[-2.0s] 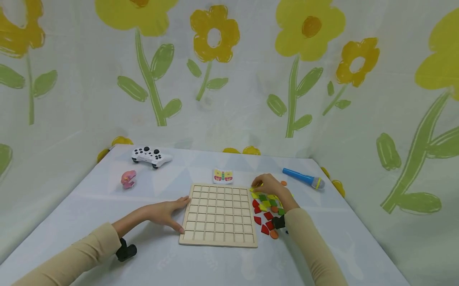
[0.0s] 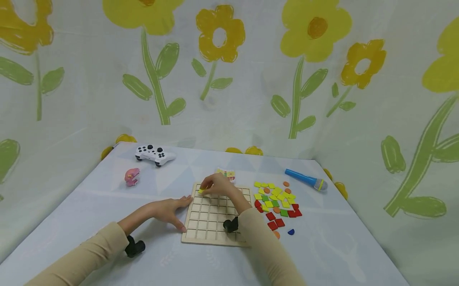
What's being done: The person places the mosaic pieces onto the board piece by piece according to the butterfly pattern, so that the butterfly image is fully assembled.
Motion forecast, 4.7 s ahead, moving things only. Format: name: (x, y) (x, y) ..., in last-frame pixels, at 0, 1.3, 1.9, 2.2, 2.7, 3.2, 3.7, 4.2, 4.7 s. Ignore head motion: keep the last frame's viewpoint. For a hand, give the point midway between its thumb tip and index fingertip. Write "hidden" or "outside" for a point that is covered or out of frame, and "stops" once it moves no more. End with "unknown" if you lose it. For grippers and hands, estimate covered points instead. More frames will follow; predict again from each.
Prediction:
yellow square tile: (258, 196) (258, 196) (258, 196) (258, 196) (257, 196) (257, 194) (240, 191) (219, 192) (208, 193)
right hand: (199, 193) (204, 191) (239, 191) (252, 195) (255, 198) (255, 194) (238, 189) (217, 190) (205, 190)

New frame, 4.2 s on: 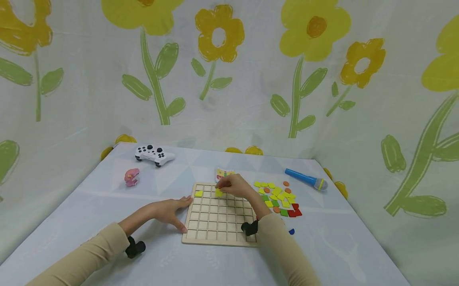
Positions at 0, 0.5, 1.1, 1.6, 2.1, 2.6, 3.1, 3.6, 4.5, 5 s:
yellow square tile: (219, 192) (208, 193) stops
yellow trapezoid tile: (265, 208) (265, 208) (265, 208) (265, 208) (265, 208) (265, 208) (264, 206) (259, 203) (223, 196) (215, 193)
right hand: (217, 190) (205, 190) (206, 194) (217, 193) (238, 195) (258, 203) (263, 209) (258, 202) (221, 194) (212, 192)

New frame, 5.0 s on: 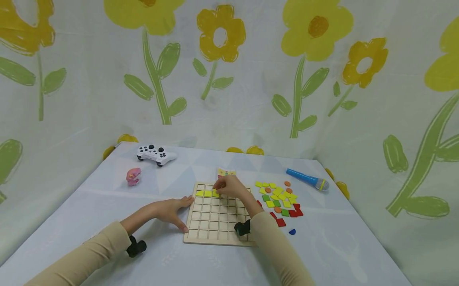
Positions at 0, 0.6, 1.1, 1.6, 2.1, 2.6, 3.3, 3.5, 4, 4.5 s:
orange round tile: (278, 210) (278, 210) (278, 210) (278, 210) (278, 210) (277, 209) (263, 203) (252, 201) (233, 197) (224, 194)
right hand: (213, 192) (214, 193) (229, 194) (255, 204) (274, 211) (275, 212) (261, 202) (250, 200) (231, 196) (222, 193)

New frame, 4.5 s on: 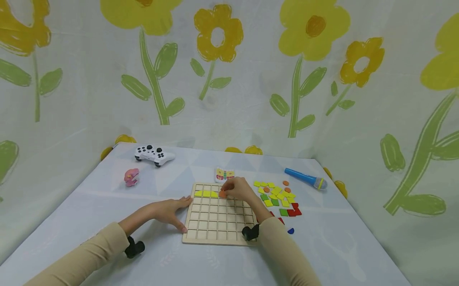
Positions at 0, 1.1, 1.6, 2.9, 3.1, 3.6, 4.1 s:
yellow trapezoid tile: (261, 190) hidden hidden (258, 186) (254, 187) (241, 190) (232, 193)
right hand: (221, 193) (241, 191) (256, 189) (258, 188) (253, 187) (239, 189) (230, 192)

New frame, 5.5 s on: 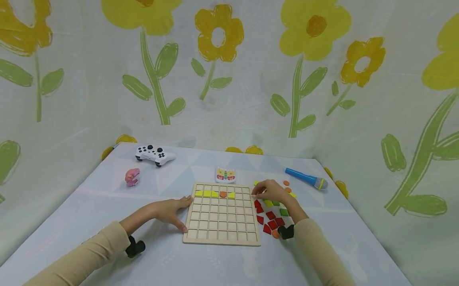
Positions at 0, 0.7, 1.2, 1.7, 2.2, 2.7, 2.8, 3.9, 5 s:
yellow square tile: hidden (274, 202) (274, 201) (266, 200) (248, 196) (239, 196) stops
right hand: (252, 197) (267, 205) (268, 206) (263, 201) (246, 195) (238, 193) (238, 193) (256, 189) (272, 198)

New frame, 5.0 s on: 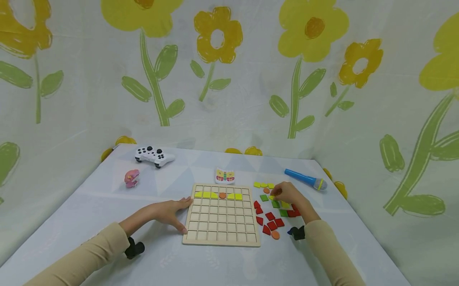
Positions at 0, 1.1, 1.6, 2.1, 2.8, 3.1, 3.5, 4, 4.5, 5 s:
yellow square tile: (272, 197) (270, 196) (255, 193) (247, 192) (246, 196) stops
right hand: (271, 199) (266, 196) (254, 193) (245, 192) (245, 197) (244, 197) (247, 195) (268, 196) (279, 198) (278, 196)

